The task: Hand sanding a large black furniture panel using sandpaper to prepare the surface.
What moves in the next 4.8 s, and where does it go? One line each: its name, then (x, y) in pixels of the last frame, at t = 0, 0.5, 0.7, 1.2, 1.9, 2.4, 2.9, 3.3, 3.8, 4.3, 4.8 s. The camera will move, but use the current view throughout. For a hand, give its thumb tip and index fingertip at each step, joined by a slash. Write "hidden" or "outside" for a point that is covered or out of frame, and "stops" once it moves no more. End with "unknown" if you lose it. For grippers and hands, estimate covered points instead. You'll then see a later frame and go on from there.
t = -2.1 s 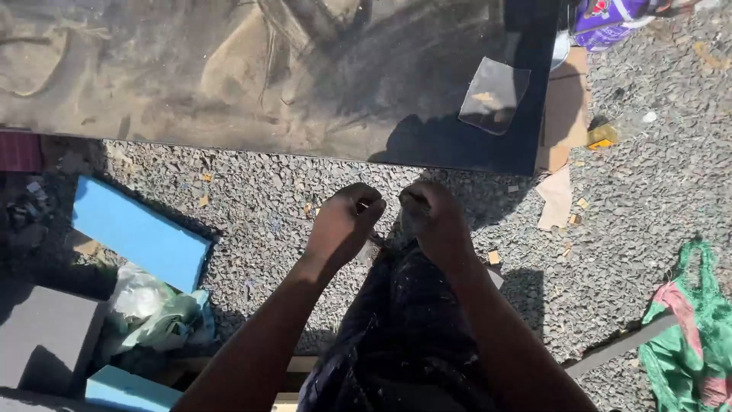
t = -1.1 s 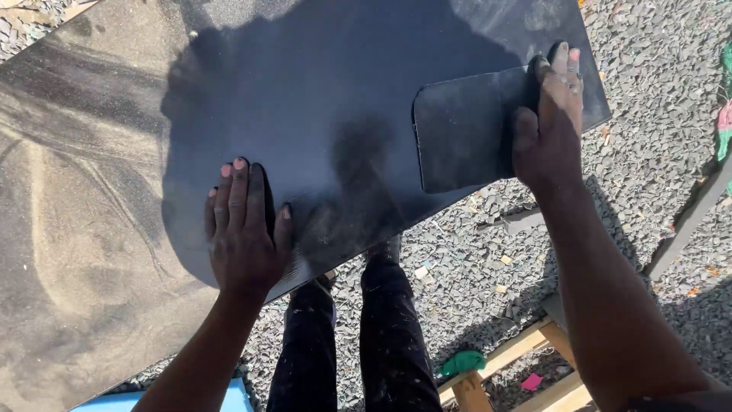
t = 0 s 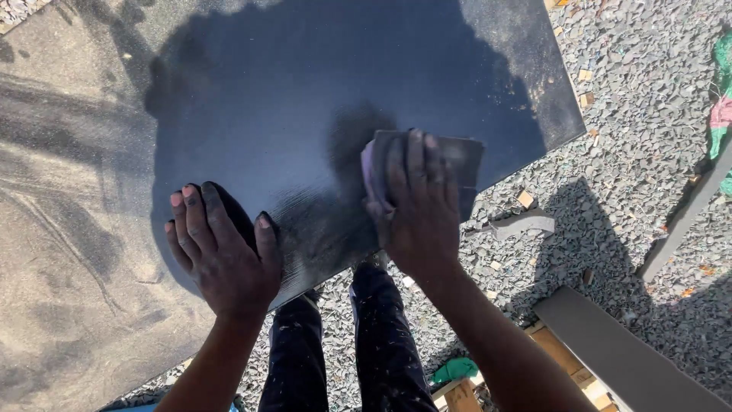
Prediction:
folded grey and purple sandpaper: (426, 177) (337, 248) (513, 139) (209, 287) (299, 254) (70, 359) (5, 403) (187, 278) (126, 262) (77, 278) (230, 259)
left hand: (261, 218)/(206, 186) (239, 221)/(210, 189) (247, 221)/(209, 188) (88, 215)/(109, 190) outside/(9, 241) outside outside outside (40, 313)/(2, 274) (99, 272)/(65, 242) (51, 312)/(13, 285)
right hand: (370, 198)/(395, 144) (289, 271)/(288, 219) (450, 132)/(517, 84) (201, 295)/(179, 254) (288, 242)/(309, 185) (109, 358)/(78, 324) (62, 399)/(19, 370) (167, 256)/(213, 201) (155, 252)/(156, 194) (128, 284)/(118, 229) (242, 278)/(241, 213)

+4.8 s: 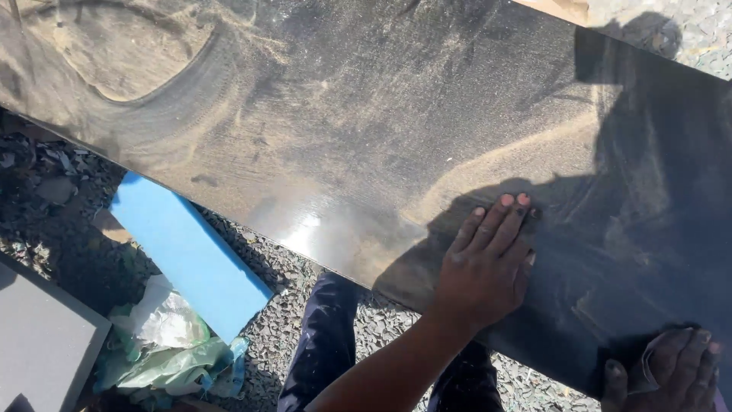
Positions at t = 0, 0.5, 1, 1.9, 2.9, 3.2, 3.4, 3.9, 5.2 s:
folded grey and purple sandpaper: (681, 366) (221, 181) (320, 211) (492, 240) (433, 107) (578, 133) (437, 49) (415, 5) (77, 119)
left hand: (530, 254)/(538, 213) (143, 147)/(139, 123) (165, 141)/(134, 120) (428, 121)/(406, 68) (356, 83)/(348, 42) (388, 90)/(353, 31) (376, 83)/(359, 28) (358, 72)/(348, 29) (26, 103)/(37, 114)
right hand: (611, 358)/(687, 331) (187, 179)/(191, 134) (271, 194)/(300, 182) (429, 229)/(459, 188) (372, 94)/(402, 39) (525, 94)/(590, 80) (370, 39)/outside outside (70, 152)/(60, 131)

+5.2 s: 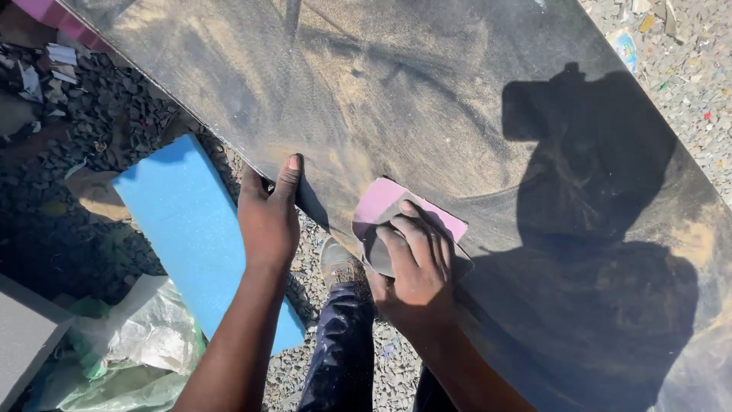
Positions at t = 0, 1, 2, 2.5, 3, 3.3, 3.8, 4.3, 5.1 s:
folded grey and purple sandpaper: (408, 227) (348, 189) (390, 243) (181, 28) (412, 229) (291, 130) outside outside outside
left hand: (302, 152)/(263, 141) (236, 249)/(272, 227) (191, 201)/(214, 178) (91, 176)/(158, 151) (155, 188)/(200, 179) (120, 150)/(169, 131) (47, 26)/(74, 25) outside outside/(150, 7)
right hand: (375, 254)/(376, 229) (288, 212)/(318, 154) (349, 263)/(374, 218) (139, 64)/outside (374, 248)/(401, 197) (248, 161)/(290, 116) outside outside outside

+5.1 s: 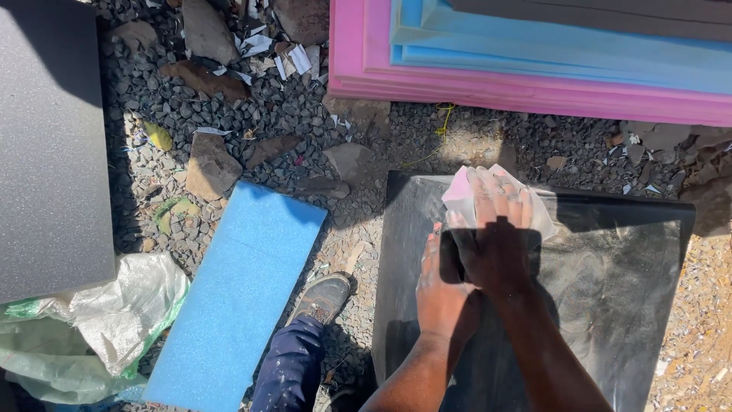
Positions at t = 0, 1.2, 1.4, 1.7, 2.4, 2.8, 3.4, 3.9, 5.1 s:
folded grey and purple sandpaper: (499, 206) (496, 209) (570, 221) (587, 225) (538, 197) (525, 197) (548, 192) (666, 215) (640, 222)
left hand: (480, 267)/(440, 235) (469, 271)/(441, 239) (472, 259)/(445, 232) (475, 259)/(448, 231) (516, 274)/(501, 224) (510, 272)/(496, 225) (544, 259)/(509, 229) (545, 258)/(512, 227) (542, 249)/(516, 225)
right hand: (461, 223)/(479, 175) (455, 228)/(455, 201) (543, 212)/(547, 210) (555, 213)/(579, 184) (540, 229)/(526, 205) (509, 214)/(507, 199) (549, 233)/(538, 214) (638, 224)/(639, 202) (601, 214)/(592, 186)

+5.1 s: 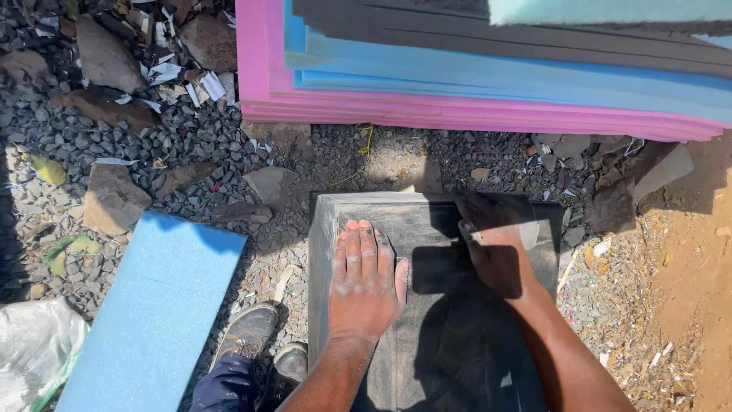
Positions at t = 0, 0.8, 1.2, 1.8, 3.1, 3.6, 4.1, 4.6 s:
folded grey and purple sandpaper: (500, 223) (485, 262) (504, 253) outside outside outside outside outside
left hand: (405, 258)/(381, 236) (229, 290)/(236, 273) (337, 302)/(323, 256) (366, 334)/(356, 296) (472, 318)/(479, 277) (512, 332)/(525, 294) (520, 336)/(526, 298) (540, 265)/(546, 232)
right hand: (467, 219)/(460, 193) (455, 248)/(485, 232) (463, 231)/(483, 218) outside (471, 399)/(479, 401) outside outside (512, 410)/(538, 407)

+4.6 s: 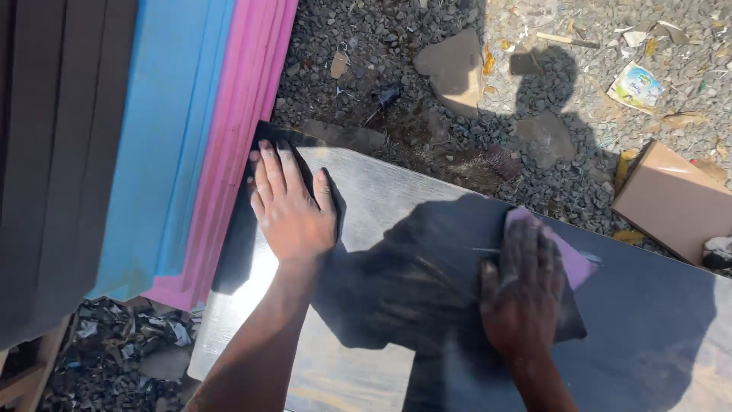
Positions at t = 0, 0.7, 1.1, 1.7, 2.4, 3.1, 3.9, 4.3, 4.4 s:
folded grey and purple sandpaper: (547, 272) (434, 207) (293, 134) (353, 193) (688, 337) (706, 314) outside (482, 208) (547, 228)
left hand: (321, 177)/(289, 153) (237, 155)/(255, 168) (236, 164)/(254, 173) (210, 142)/(229, 149) (367, 201)/(330, 159) (578, 231)/(569, 223) (477, 196)/(464, 193) (381, 178)/(346, 156) (383, 177)/(352, 159)
right hand: (490, 264)/(516, 223) (372, 196)/(382, 163) (250, 153)/(255, 121) (321, 223)/(326, 193) (626, 298)/(674, 279) (646, 285)/(683, 263) (695, 282)/(685, 264) (461, 202)/(455, 195) (495, 212)/(490, 203)

